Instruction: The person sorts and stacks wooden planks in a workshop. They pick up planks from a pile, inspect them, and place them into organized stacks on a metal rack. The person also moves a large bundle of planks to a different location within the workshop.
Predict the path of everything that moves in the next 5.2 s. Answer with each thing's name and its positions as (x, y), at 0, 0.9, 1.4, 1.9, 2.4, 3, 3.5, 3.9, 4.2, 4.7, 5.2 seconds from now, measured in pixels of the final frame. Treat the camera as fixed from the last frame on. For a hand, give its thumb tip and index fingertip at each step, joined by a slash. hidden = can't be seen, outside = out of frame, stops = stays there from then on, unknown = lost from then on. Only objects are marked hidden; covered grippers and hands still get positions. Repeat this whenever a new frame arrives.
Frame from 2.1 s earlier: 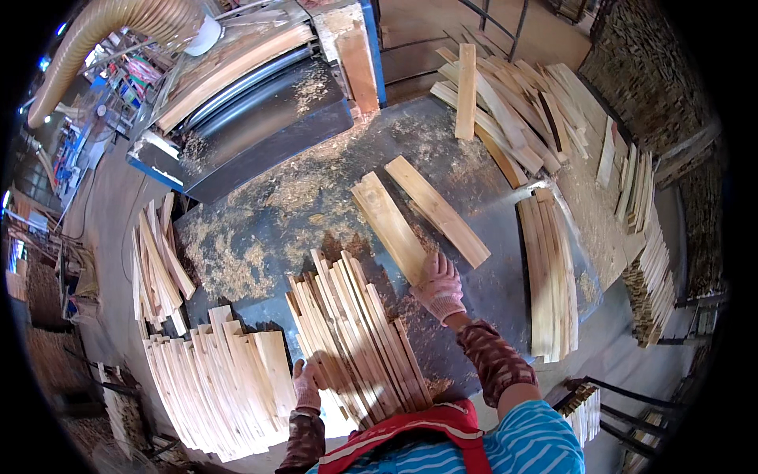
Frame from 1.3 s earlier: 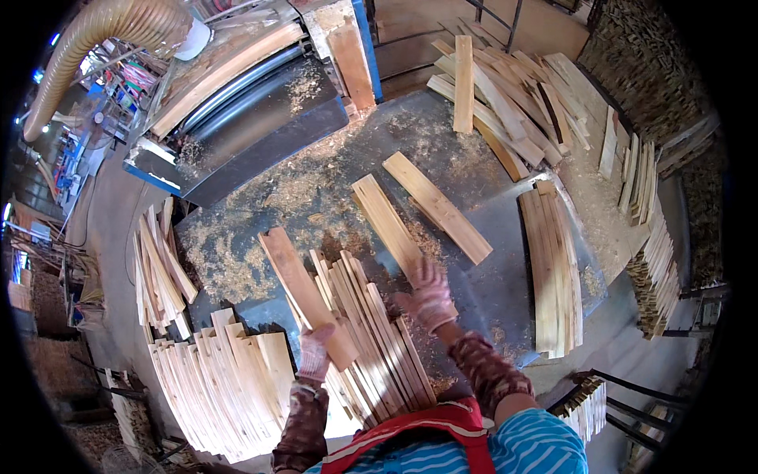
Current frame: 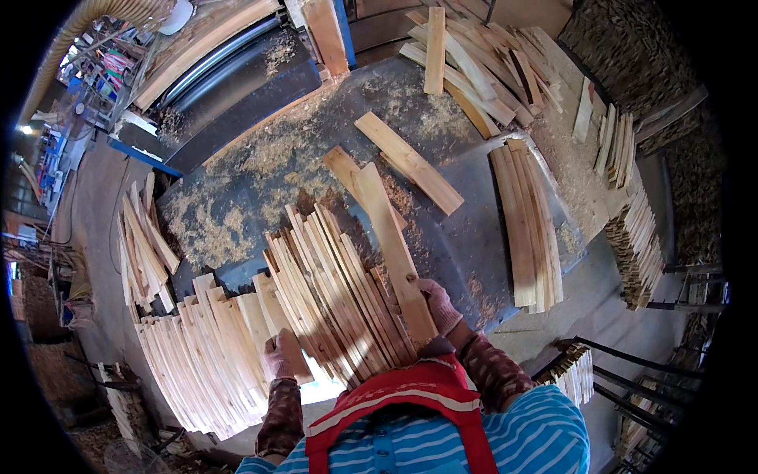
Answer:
reddish wooden plank: (282, 327) (261, 339) stops
wooden plank with dark knot: (397, 255) (373, 244) (313, 249) (305, 267) (291, 254) (295, 234) (356, 224) (456, 243) (457, 251) (460, 239) (510, 232)
medium brown wooden plank: (359, 186) (359, 186) (350, 185) (360, 209) (398, 291) (406, 303) (406, 303) (406, 303) (407, 297) (387, 310) (391, 309)
left hand: (281, 334)/(282, 336) (287, 308)/(270, 303) (318, 281)/(317, 265) (312, 295)/(313, 282) (306, 292)/(300, 272) (306, 282)/(299, 260) (361, 266)/(351, 241) (404, 296)/(399, 270) (418, 322)/(421, 299) (405, 321)/(399, 317) (420, 321)/(419, 318)
right hand: (416, 281)/(400, 287) (393, 273)/(386, 269) (372, 234)/(381, 214) (405, 235)/(386, 234) (432, 322)/(424, 320) (405, 303)/(408, 301) (372, 243)/(371, 227) (466, 260)/(464, 247) (476, 307)/(477, 297) (455, 297)/(477, 280) (522, 284)/(532, 273)

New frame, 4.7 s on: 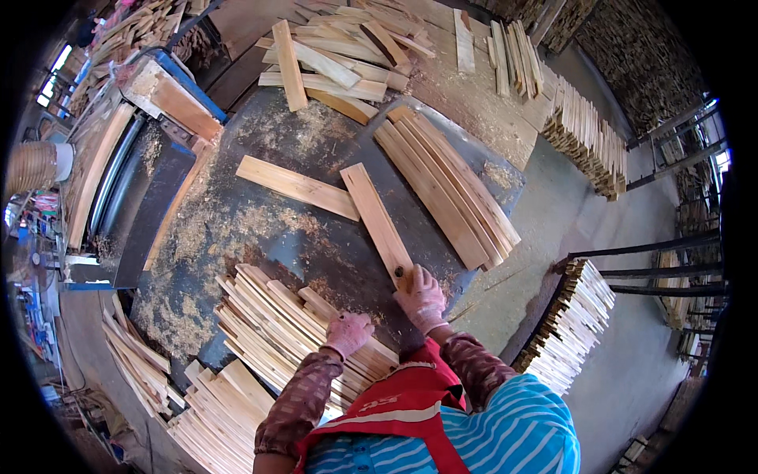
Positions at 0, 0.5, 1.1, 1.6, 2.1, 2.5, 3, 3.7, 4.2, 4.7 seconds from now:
wooden plank with dark knot: (381, 233) (433, 200) (432, 209) (432, 209) (432, 209) (432, 209) (432, 209) (432, 209) (432, 209) hidden
long pale wooden plank: (298, 187) (298, 187) (274, 183) (295, 259) (300, 303) (326, 306) (251, 367) (280, 384) stops
short wooden block: hidden hidden hidden (293, 272) (296, 312) (333, 300) (368, 288) (335, 298) (355, 264) (367, 263)
bundle of wooden planks: (293, 335) (293, 335) (293, 335) (293, 335) (293, 335) (293, 335) (293, 335) (298, 341) (315, 325) (334, 334)
left hand: (370, 331)/(363, 328) (380, 326)/(378, 323) (374, 317)/(372, 303) (317, 277)/(281, 271) (304, 317)/(307, 306) (336, 324)/(311, 306) (248, 374)/(247, 365) (288, 365)/(273, 363) (301, 364)/(297, 361) (347, 378)/(331, 371)
right hand: (403, 289)/(418, 263) (469, 244)/(474, 229) (295, 207)/(299, 186) (316, 289)/(308, 283) (314, 325)/(303, 310) (333, 299)/(325, 302) (366, 274)/(362, 277) (349, 324)/(349, 305) (373, 283)/(365, 266) (376, 278)/(366, 258)

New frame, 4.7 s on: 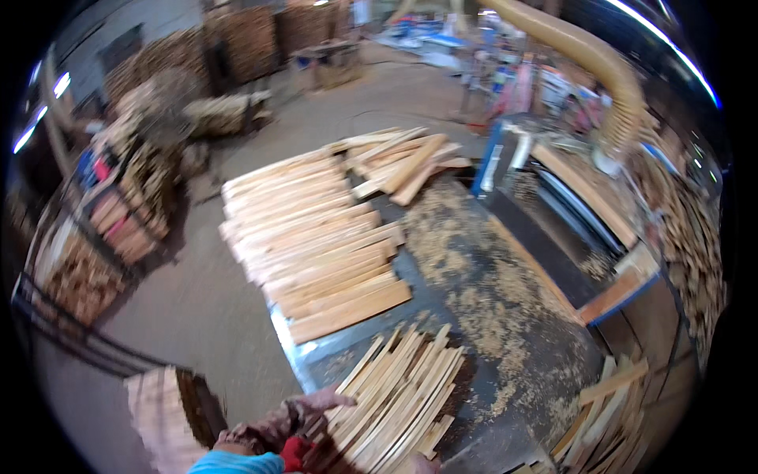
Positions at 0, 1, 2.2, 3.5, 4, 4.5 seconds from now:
short wooden block: (434, 437) (193, 434) (162, 440) outside hidden hidden
bundle of wooden planks: (394, 399) (190, 458) (291, 424) stops
left hand: (358, 402)/(361, 382) outside outside outside outside outside
right hand: (423, 445)/(439, 439) (203, 454)/(201, 436) (153, 440)/(159, 442) outside outside outside

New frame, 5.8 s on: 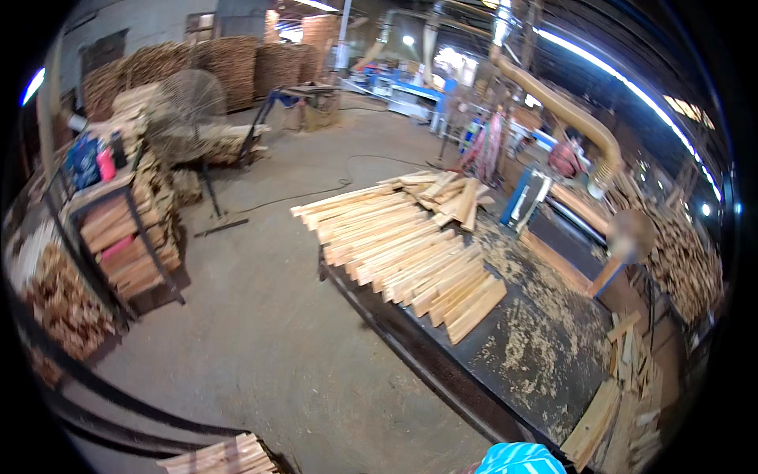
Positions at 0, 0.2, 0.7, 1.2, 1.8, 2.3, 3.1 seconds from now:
bundle of pale wooden planks: (420, 267) (420, 267) (420, 267) (420, 267) (439, 269) (444, 267) (443, 287)
left hand: (308, 455)/(300, 453) (302, 449)/(296, 447) (280, 415)/(279, 419) (316, 290)/(317, 295) (385, 250)/(379, 256) (427, 269)/(422, 273) (406, 270)/(398, 271)
right hand: (409, 471)/(411, 471) (397, 473)/(398, 472) (417, 421)/(416, 421) (461, 319)/(459, 323) (452, 302)/(467, 322) (462, 303)/(462, 317) (480, 304)/(482, 310)

